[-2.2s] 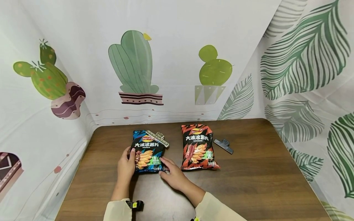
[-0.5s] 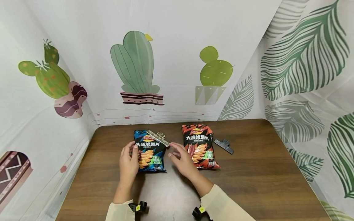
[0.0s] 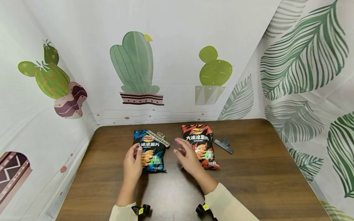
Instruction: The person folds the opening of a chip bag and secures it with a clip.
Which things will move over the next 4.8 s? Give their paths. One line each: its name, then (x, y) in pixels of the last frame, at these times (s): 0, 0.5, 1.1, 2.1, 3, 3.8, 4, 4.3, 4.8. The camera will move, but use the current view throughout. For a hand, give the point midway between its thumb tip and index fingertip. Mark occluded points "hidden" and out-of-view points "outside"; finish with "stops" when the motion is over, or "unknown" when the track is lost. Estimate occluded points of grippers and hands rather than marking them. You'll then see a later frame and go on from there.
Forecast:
left hand: (140, 146) (146, 146) (152, 147) (165, 150) (175, 154) (183, 157) stops
right hand: (175, 145) (180, 142) (186, 140) (198, 138) (207, 139) (210, 140) stops

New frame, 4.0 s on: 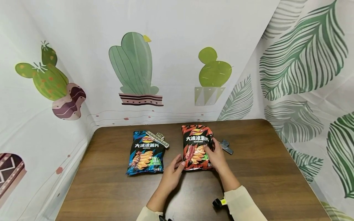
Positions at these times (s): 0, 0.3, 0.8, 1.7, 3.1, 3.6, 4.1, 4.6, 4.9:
red and black chip bag: (197, 148) (197, 148) (196, 148) (194, 147) (190, 151) (186, 153) stops
left hand: (184, 158) (184, 159) (183, 159) (182, 158) (181, 156) (182, 156) (178, 153) (166, 145) (162, 141)
right hand: (210, 142) (210, 141) (211, 141) (211, 139) (208, 138) (204, 140) stops

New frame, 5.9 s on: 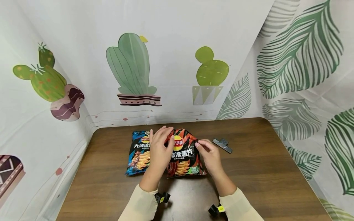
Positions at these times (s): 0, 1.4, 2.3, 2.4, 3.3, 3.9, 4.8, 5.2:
red and black chip bag: (180, 155) (180, 157) (179, 159) (179, 159) (182, 161) stops
left hand: (174, 132) (179, 133) (181, 136) (181, 137) (182, 137) (179, 138) stops

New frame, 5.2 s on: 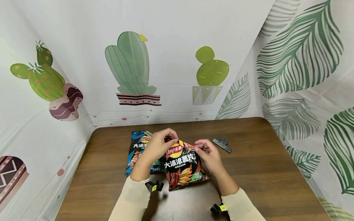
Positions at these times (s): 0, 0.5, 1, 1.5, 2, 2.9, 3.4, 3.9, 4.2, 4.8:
right hand: (197, 147) (197, 147) (195, 148) (195, 148) (197, 147) (207, 142) (213, 140) (219, 138) (222, 138) (226, 141)

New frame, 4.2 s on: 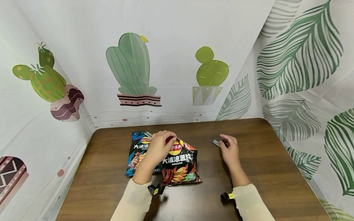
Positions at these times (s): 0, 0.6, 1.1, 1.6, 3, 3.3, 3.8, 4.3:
right hand: (222, 139) (226, 142) (227, 144) (227, 144) (229, 143) (228, 143) (227, 142) (222, 143)

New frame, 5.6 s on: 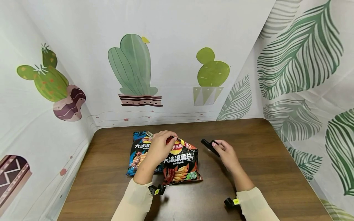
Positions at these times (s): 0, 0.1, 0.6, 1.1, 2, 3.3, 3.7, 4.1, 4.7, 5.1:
dark gray bag clip: (211, 146) (210, 146) (207, 147) (205, 148) (204, 148) (203, 149) (203, 150) (203, 152) stops
right hand: (214, 144) (213, 144) (211, 144) (209, 144) (209, 145) (207, 146) (207, 146) (208, 150) stops

